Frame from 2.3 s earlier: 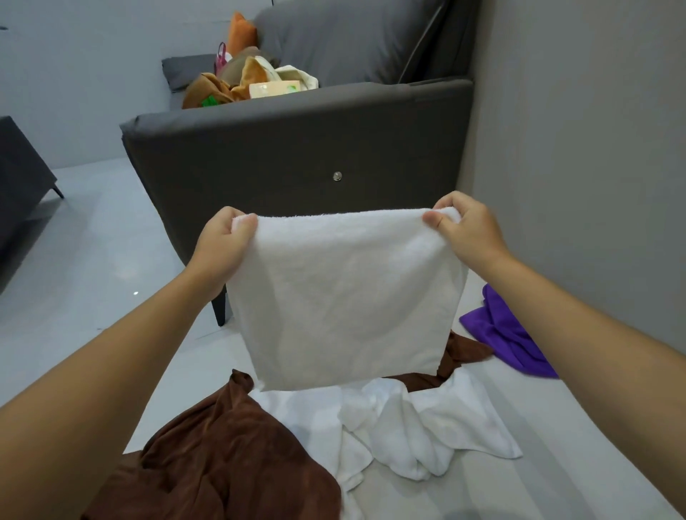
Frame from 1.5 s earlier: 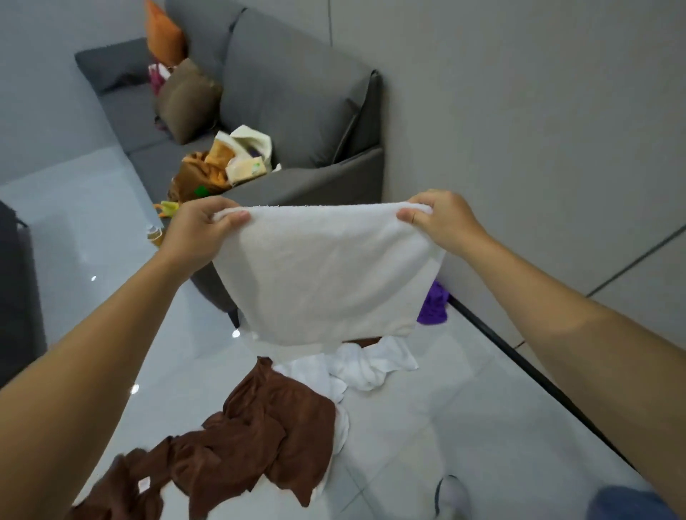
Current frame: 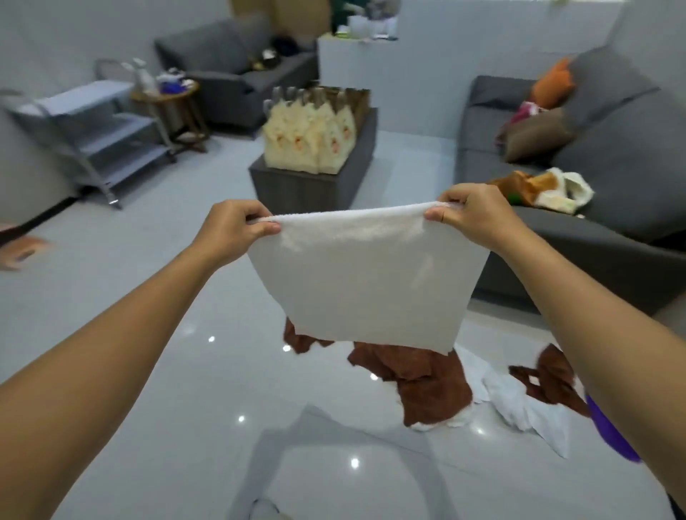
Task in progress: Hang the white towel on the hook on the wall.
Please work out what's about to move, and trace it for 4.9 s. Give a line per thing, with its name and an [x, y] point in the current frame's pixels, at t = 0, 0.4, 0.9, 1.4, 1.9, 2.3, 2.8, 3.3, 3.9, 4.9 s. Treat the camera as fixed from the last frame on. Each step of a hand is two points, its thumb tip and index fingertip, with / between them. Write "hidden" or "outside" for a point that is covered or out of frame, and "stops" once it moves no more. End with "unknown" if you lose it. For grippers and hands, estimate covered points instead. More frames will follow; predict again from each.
white towel: [367, 276] [155, 284] outside outside outside outside outside hidden hidden hidden
left hand: [279, 224]/[274, 225] outside outside outside outside unknown
right hand: [425, 212]/[434, 213] [157, 217]/[168, 217] outside outside outside outside outside unknown

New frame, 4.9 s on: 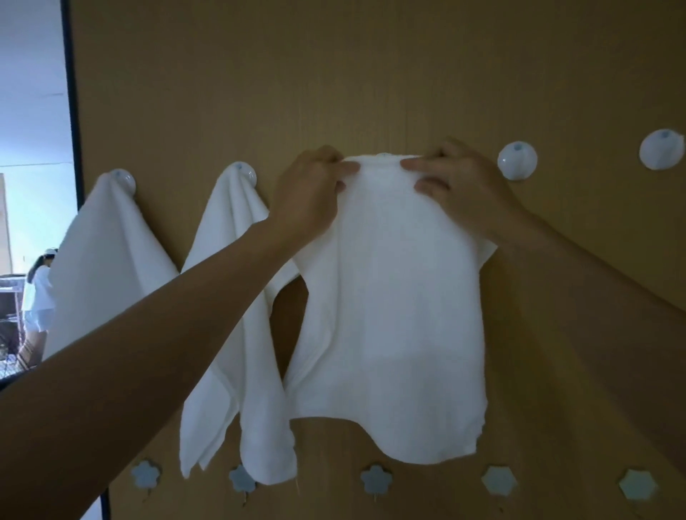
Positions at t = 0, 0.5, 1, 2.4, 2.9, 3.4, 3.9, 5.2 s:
white towel: [397, 306] [386, 292] [390, 311] [381, 317] [373, 321] [373, 321] [373, 321] hidden
left hand: [335, 172]/[352, 154] [329, 170]/[349, 146] [355, 197]/[358, 205] [372, 220]/[366, 187] [373, 258]/[360, 215] [375, 280]/[356, 227] [316, 379]/[281, 298] unknown
right hand: [420, 182]/[405, 160] [405, 159]/[399, 151] [404, 180]/[397, 168] [394, 215]/[398, 183] [402, 249]/[409, 211] [398, 267]/[418, 224] [359, 369]/[373, 290] unknown

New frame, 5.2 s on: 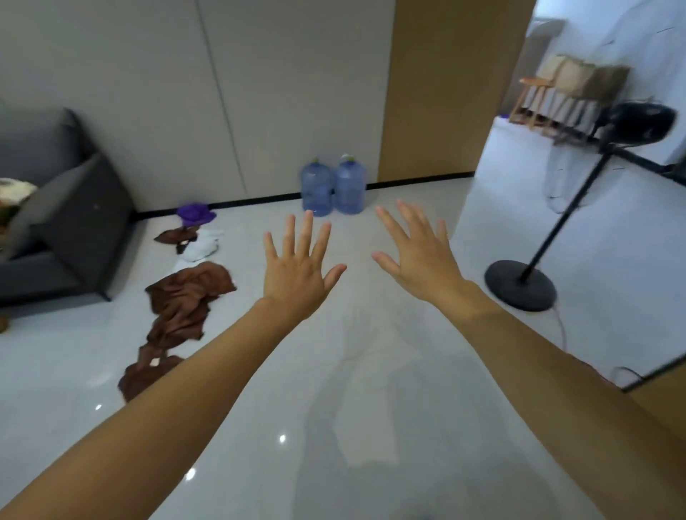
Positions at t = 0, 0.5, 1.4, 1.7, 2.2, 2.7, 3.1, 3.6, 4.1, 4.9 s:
left hand: [343, 263]/[324, 218] [236, 206]/[215, 186] [176, 154]/[159, 145] [173, 152]/[156, 147] [183, 184]/[168, 185] [196, 239]/[184, 238] [199, 245]/[188, 243] [202, 239]/[192, 239] [182, 224]/[185, 226] [187, 225]/[186, 229]
right hand: [375, 249]/[382, 205] [255, 203]/[252, 173] [188, 151]/[180, 135] [181, 150]/[172, 138] [189, 186]/[180, 182] [200, 238]/[193, 232] [207, 246]/[201, 245] [196, 232]/[194, 232] [193, 227]/[188, 225] [185, 218]/[189, 222]

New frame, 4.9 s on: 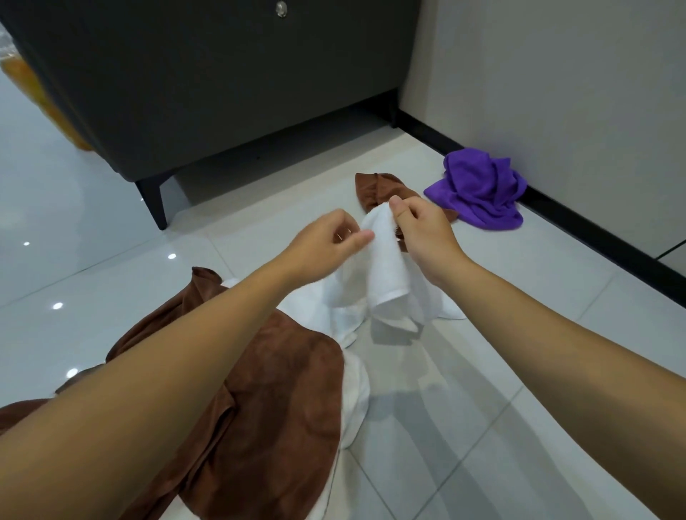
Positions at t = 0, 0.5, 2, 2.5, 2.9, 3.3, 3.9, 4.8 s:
white towel: [386, 273] [369, 260] [365, 240] [356, 228] [355, 237] [366, 231] [378, 214] [364, 191]
left hand: [370, 228]/[358, 235] [344, 173]/[334, 201] [338, 159]/[348, 160] [319, 150]/[328, 151] [306, 140]/[311, 138] [323, 180]/[320, 163] [253, 92]/[264, 97] [246, 104]/[224, 46]
right hand: [394, 194]/[392, 220] [381, 237]/[383, 222] [404, 211]/[392, 248] [412, 187]/[396, 199] [393, 206]/[374, 243] [443, 141]/[418, 161] [480, 112]/[477, 114] [531, 87]/[522, 104]

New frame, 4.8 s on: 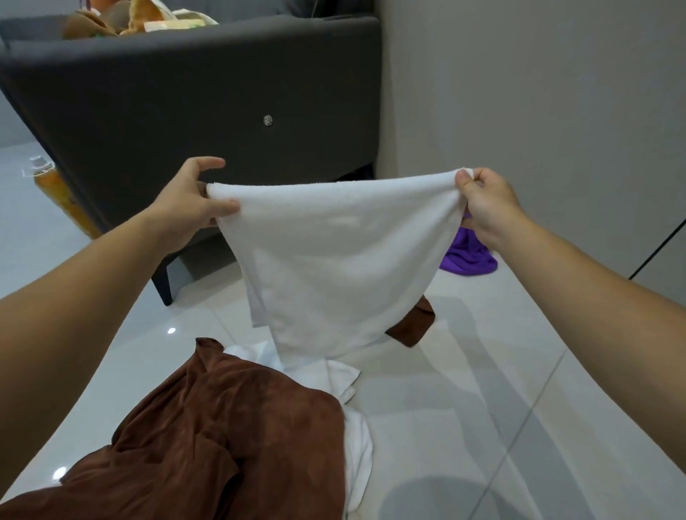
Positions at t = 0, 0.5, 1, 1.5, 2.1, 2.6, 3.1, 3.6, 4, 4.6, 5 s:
white towel: [338, 259] [345, 261] [338, 261] [345, 224] [328, 65] hidden hidden hidden hidden hidden hidden
left hand: [242, 203]/[224, 164] [227, 179]/[210, 161] [240, 189]/[241, 182] [236, 143]/[231, 143] outside unknown
right hand: [458, 169]/[453, 181] [463, 162]/[476, 158] [445, 193]/[449, 185] [462, 139]/[468, 147] outside/[500, 10] unknown

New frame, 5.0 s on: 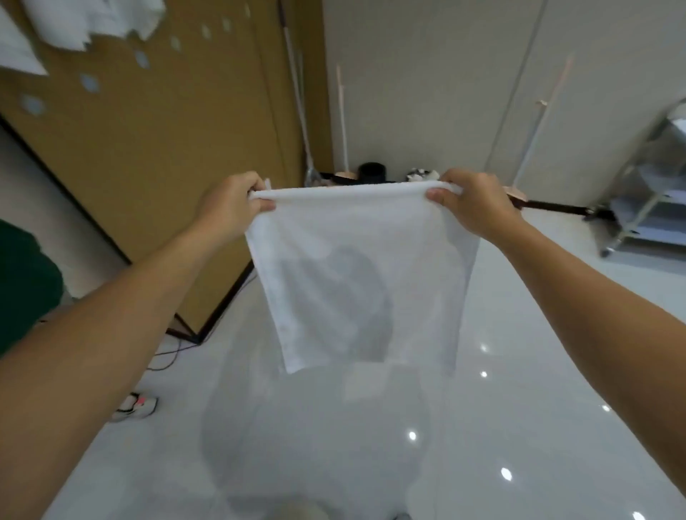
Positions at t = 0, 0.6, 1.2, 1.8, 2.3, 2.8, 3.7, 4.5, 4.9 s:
white towel: [362, 277] [293, 159] [285, 100] [266, 50] [223, 17] outside outside outside outside
left hand: [273, 201]/[262, 200] [222, 114]/[214, 118] [231, 57]/[240, 53] [228, 16]/[224, 19] outside outside outside outside outside
right hand: [430, 188]/[441, 192] [327, 94]/[332, 97] [294, 55]/[303, 56] [262, 5]/[263, 11] outside outside outside outside outside

